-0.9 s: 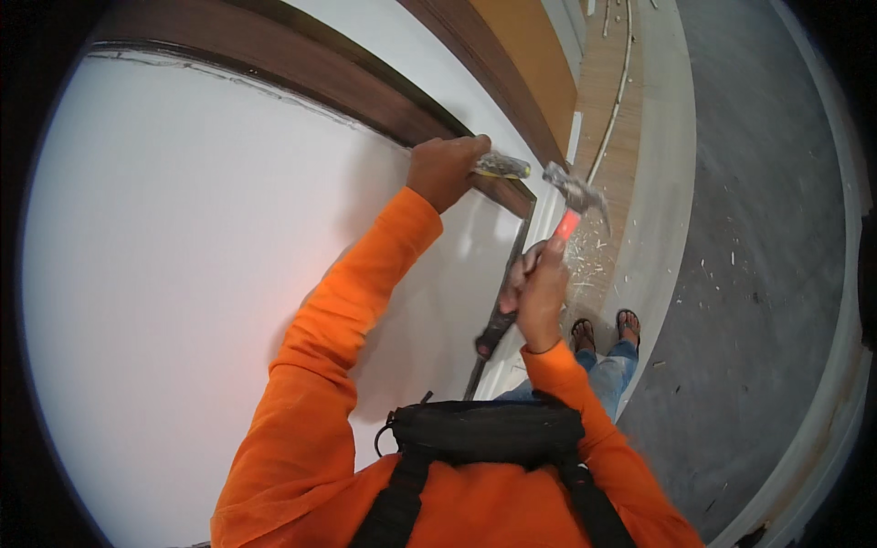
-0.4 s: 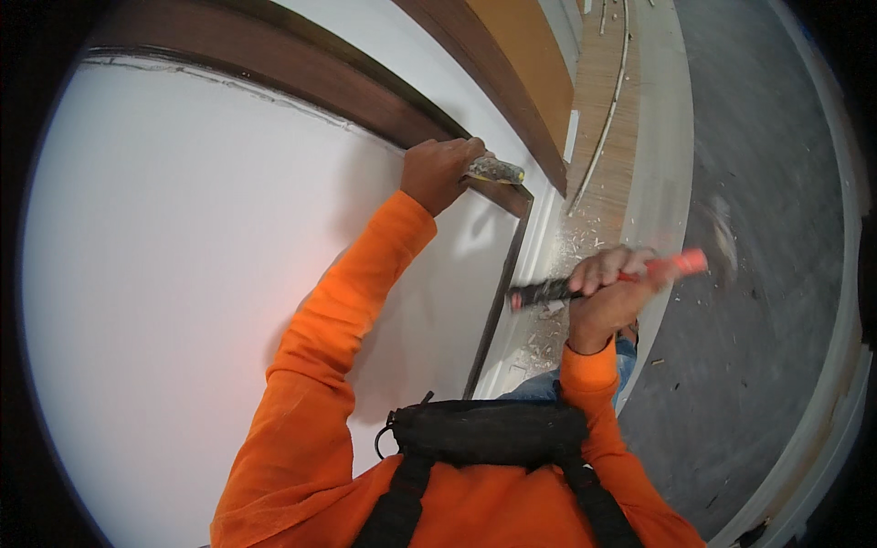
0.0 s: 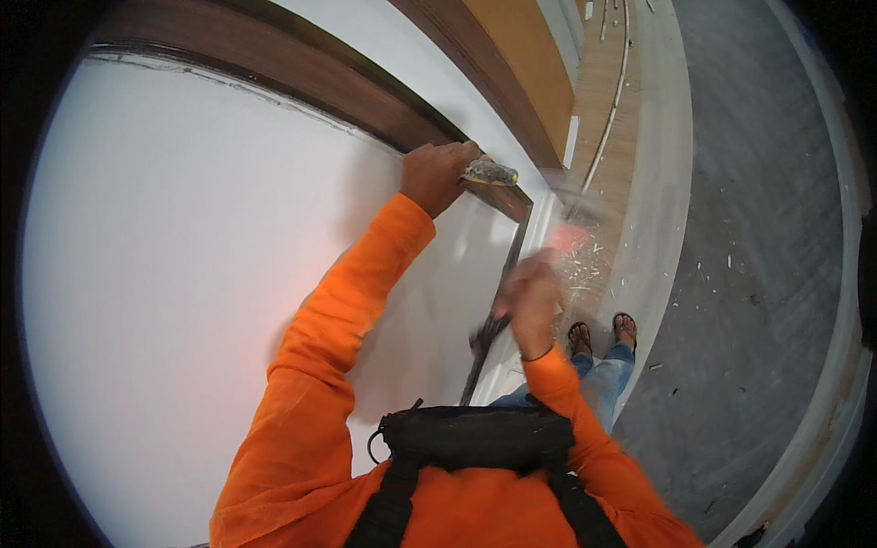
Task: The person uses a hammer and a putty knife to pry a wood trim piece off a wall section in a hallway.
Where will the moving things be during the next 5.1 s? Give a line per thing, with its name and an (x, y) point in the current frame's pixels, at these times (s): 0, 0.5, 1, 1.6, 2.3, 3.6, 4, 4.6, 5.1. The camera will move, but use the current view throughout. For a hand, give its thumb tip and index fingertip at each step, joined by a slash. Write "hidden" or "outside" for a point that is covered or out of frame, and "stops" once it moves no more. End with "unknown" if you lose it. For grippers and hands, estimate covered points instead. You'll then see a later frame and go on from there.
claw hammer with orange and black handle: (547, 260) (623, 274) (625, 258) (652, 244) (568, 256) (653, 259) stops
putty knife with worn gray and yellow handle: (476, 171) (528, 218) (479, 142) (470, 143) (463, 149) (496, 155) (481, 137) (470, 136) (544, 126)
left hand: (484, 160)/(470, 162) (522, 218)/(517, 210) (481, 138)/(467, 136) (479, 135)/(465, 134) (477, 132)/(459, 142) (490, 136)/(486, 143) (488, 121)/(468, 126) (489, 134)/(473, 132) (541, 130)/(537, 115)
right hand: (551, 257)/(523, 279) (636, 265)/(600, 288) (643, 248)/(604, 273) (681, 237)/(628, 259) (547, 246)/(517, 280) (663, 242)/(635, 278) stops

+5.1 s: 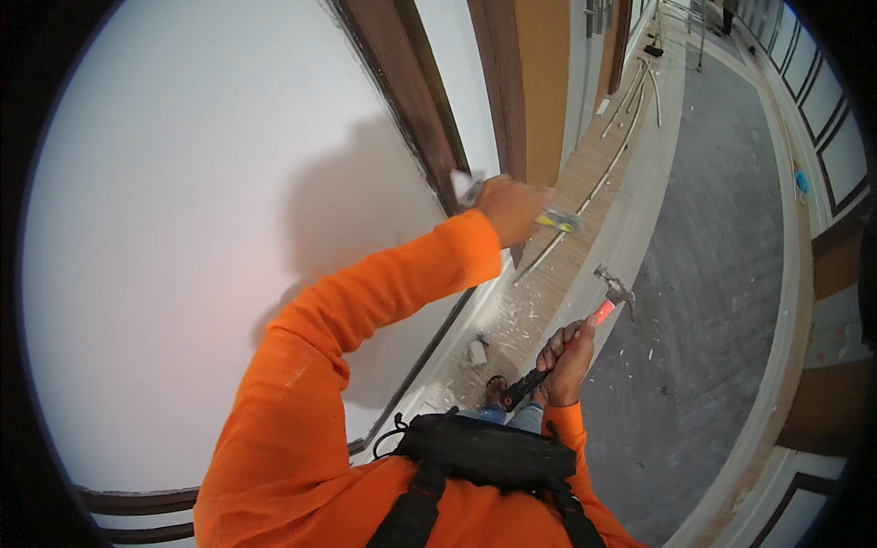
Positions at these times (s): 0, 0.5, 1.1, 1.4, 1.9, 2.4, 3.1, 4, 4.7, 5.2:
claw hammer with orange and black handle: (585, 327) (585, 334) (580, 331) (574, 328) (570, 324) (544, 303) (572, 318) (564, 319) (590, 328) (507, 305)
putty knife with worn gray and yellow handle: (539, 215) (487, 217) (487, 218) (510, 212) (520, 220) (513, 217) (497, 237) (480, 240) (487, 224) (485, 219)
left hand: (535, 218)/(537, 206) (483, 211)/(482, 201) (506, 208)/(481, 208) (528, 208)/(510, 204) (529, 217)/(524, 211) (518, 211)/(512, 208) (508, 231)/(498, 228) (502, 228)/(482, 230) (503, 217)/(483, 219) (491, 215)/(485, 212)
right hand: (597, 319)/(569, 340) (595, 326)/(568, 346) (587, 321)/(565, 345) (579, 318)/(560, 344) (577, 317)/(556, 340) (541, 303)/(521, 322) (586, 314)/(551, 321) (574, 314)/(543, 325) (607, 324)/(567, 328) (510, 299)/(488, 320)

